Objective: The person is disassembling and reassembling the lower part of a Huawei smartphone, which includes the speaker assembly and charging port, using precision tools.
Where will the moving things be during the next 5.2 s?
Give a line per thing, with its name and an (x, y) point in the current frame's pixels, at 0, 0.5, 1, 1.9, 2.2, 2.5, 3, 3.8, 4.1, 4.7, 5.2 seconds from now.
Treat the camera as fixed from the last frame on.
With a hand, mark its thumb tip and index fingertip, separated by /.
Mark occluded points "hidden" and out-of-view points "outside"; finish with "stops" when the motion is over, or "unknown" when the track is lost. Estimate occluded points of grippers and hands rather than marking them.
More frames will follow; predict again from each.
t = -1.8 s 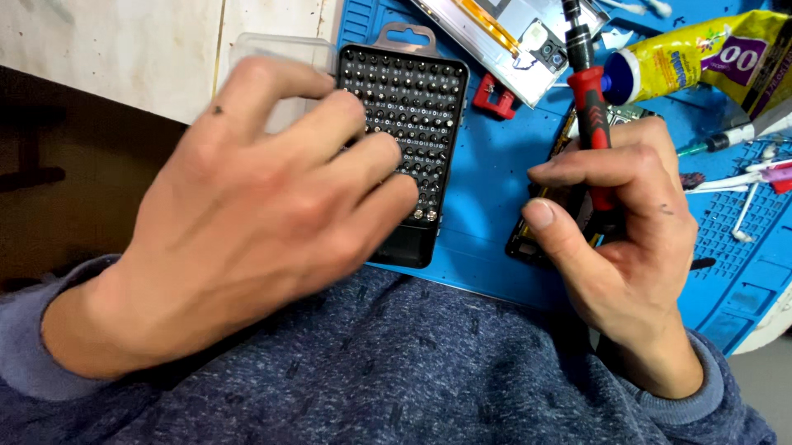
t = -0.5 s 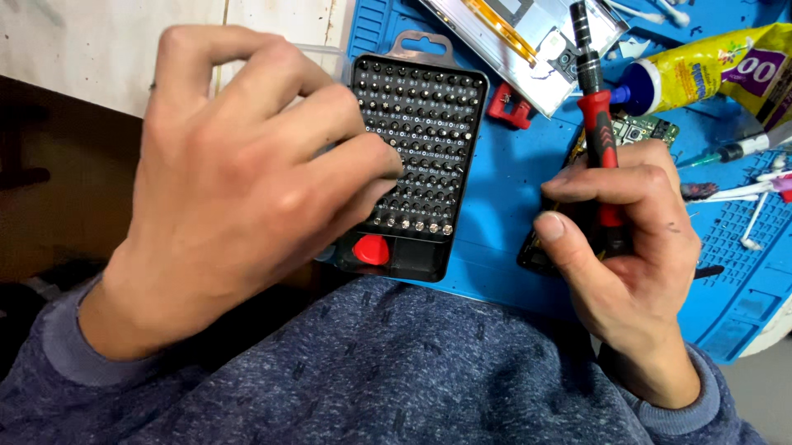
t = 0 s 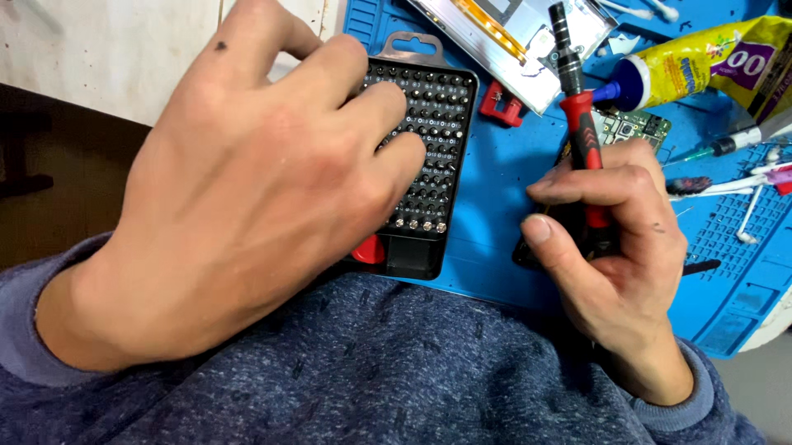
red and black precision screwdriver: (587, 148) (548, 163) (462, 189) (556, 176) (698, 159) outside outside outside outside outside outside
screwdriver bit case with clear lid: (408, 163) (408, 163) (408, 163) (359, 176) (397, 164) (400, 170) (485, 167) (448, 174) stops
small metal screwdriver bit: hidden hidden (427, 254) (504, 250) (627, 237) outside (746, 293) outside outside outside (677, 244)
left hand: (382, 113)/(336, 173) (418, 202)/(382, 223) (381, 279)/(386, 237) (303, 300)/(202, 315) (438, 349)/(469, 250) (452, 300)/(496, 246) (578, 299)/(592, 243) (791, 245)/(787, 248) outside outside outside
right hand: (532, 217)/(546, 191) (488, 254)/(498, 213) (424, 260)/(434, 237) (496, 256)/(510, 231) (617, 246)/(637, 222) (787, 286)/outside (735, 292)/(761, 283) outside outside outside outside/(773, 307)

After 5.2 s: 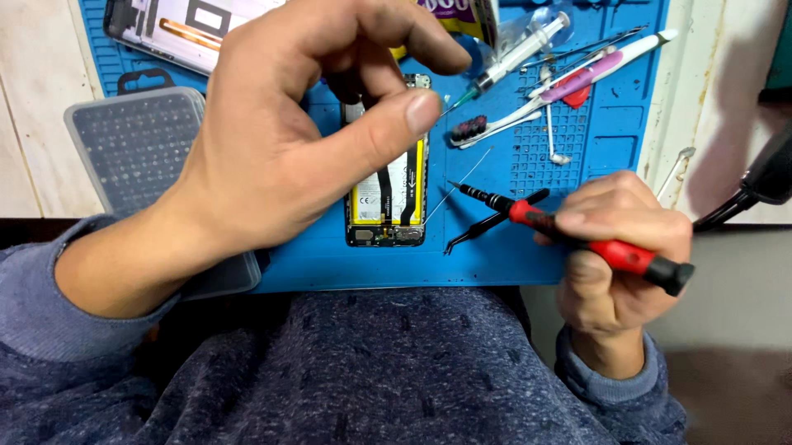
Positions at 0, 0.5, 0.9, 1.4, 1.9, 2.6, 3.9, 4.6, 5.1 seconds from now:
red and black precision screwdriver: (575, 232) (586, 228) (646, 233) (666, 240) (666, 241) (669, 247) (685, 263) (686, 265) (674, 275)
small metal screwdriver bit: (459, 187) (460, 187) (485, 218) (501, 214) (499, 207) (499, 208) (498, 204) (500, 207) (499, 210)
left hand: (431, 97)/(441, 62) (434, 128)/(443, 118) (461, 208)/(455, 193) (473, 204)/(462, 199) (476, 202)/(469, 197) (480, 199)/(468, 195) (459, 195)/(472, 195) (463, 196)/(475, 187) (467, 196)/(473, 189)
right hand: (586, 260)/(565, 220) (620, 246)/(589, 222) (748, 255)/(679, 226) (774, 270)/(721, 238) (779, 280)/(717, 237) (780, 294)/(722, 253) outside/(755, 268) outside/(748, 276) outside/(745, 289)

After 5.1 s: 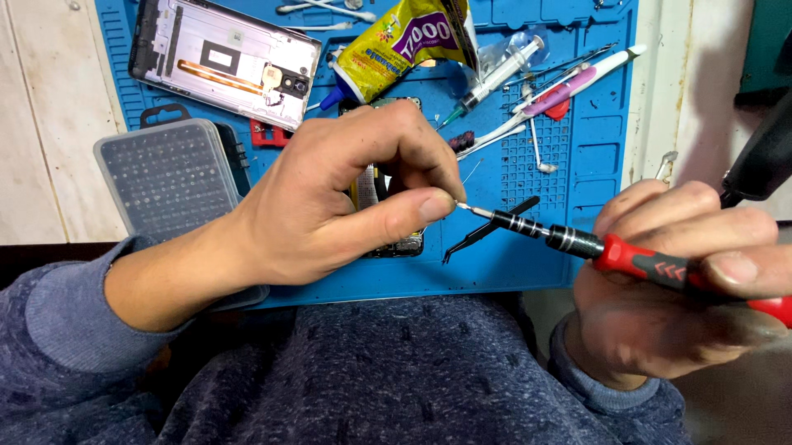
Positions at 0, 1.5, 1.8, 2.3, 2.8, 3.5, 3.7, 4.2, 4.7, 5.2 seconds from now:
red and black precision screwdriver: (643, 265) (644, 271) (639, 258) (638, 236) (609, 245) (530, 245) (529, 244) (524, 245) (524, 256) (505, 289)
small metal screwdriver bit: (481, 213) (480, 222) (475, 219) (482, 210) (469, 229) (420, 235) stops
left hand: (444, 198)/(451, 192) (458, 212)/(452, 206) (458, 203)/(450, 209) (453, 204)/(442, 207) (380, 260)/(368, 230) (373, 248)/(394, 232) (376, 248)/(395, 230) (406, 241)/(376, 243) (399, 238)/(378, 241) (397, 240)/(375, 242)
right hand: (763, 327)/(710, 273) (749, 344)/(690, 262) (746, 330)/(653, 251) (739, 300)/(657, 217) (657, 266)/(609, 219) (542, 266)/(577, 204) (538, 265)/(571, 203) (532, 271)/(557, 203) (563, 273)/(562, 193) (571, 356)/(539, 255)

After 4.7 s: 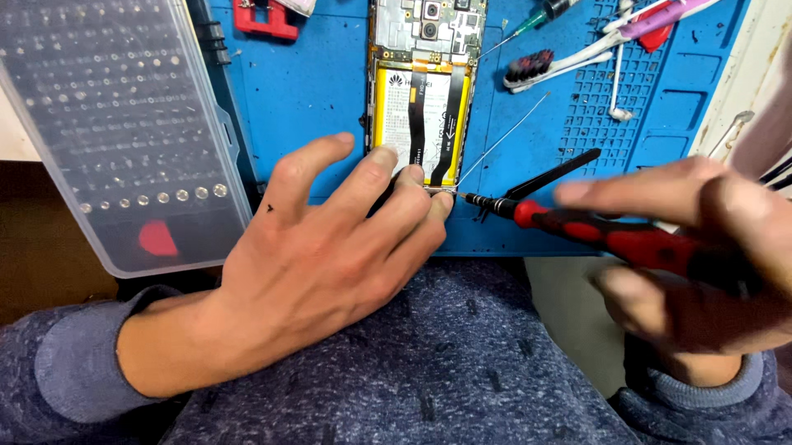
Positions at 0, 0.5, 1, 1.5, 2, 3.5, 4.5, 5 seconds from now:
red and black precision screwdriver: (606, 235) (558, 268) (560, 257) (566, 251) (563, 254) (563, 255) (553, 262) (536, 283)
small metal screwdriver bit: (462, 195) (453, 197) (450, 199) stops
left hand: (435, 197)/(409, 199) (435, 200)/(407, 201) (433, 205)/(411, 202) (433, 211)/(407, 207) (435, 209)/(406, 212) (433, 216)/(404, 205) stops
right hand: (644, 257)/(707, 160) (627, 348)/(619, 234) (624, 330)/(596, 230) (579, 309)/(624, 208) (601, 314)/(632, 223) (553, 305)/(578, 255) (550, 289)/(554, 236) (531, 281)/(534, 257)

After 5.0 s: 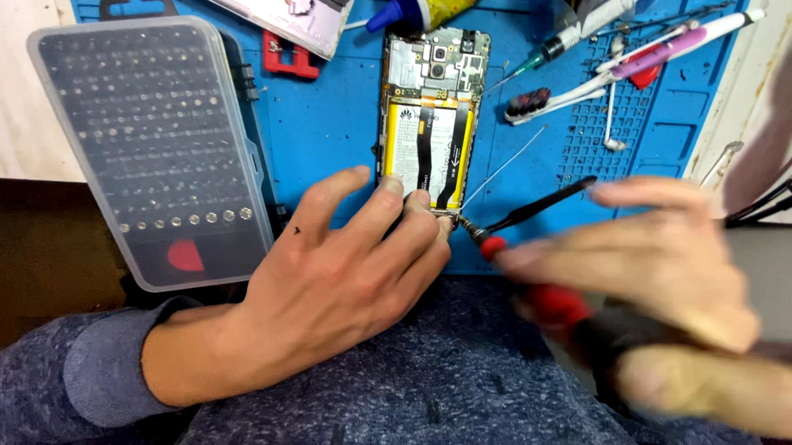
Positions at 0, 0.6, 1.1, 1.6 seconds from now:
red and black precision screwdriver: (542, 294) (559, 287) (541, 290) (558, 270)
right hand: (537, 292)/(540, 270) (532, 299)/(550, 259) (548, 290)/(548, 271) (559, 278)/(545, 240)

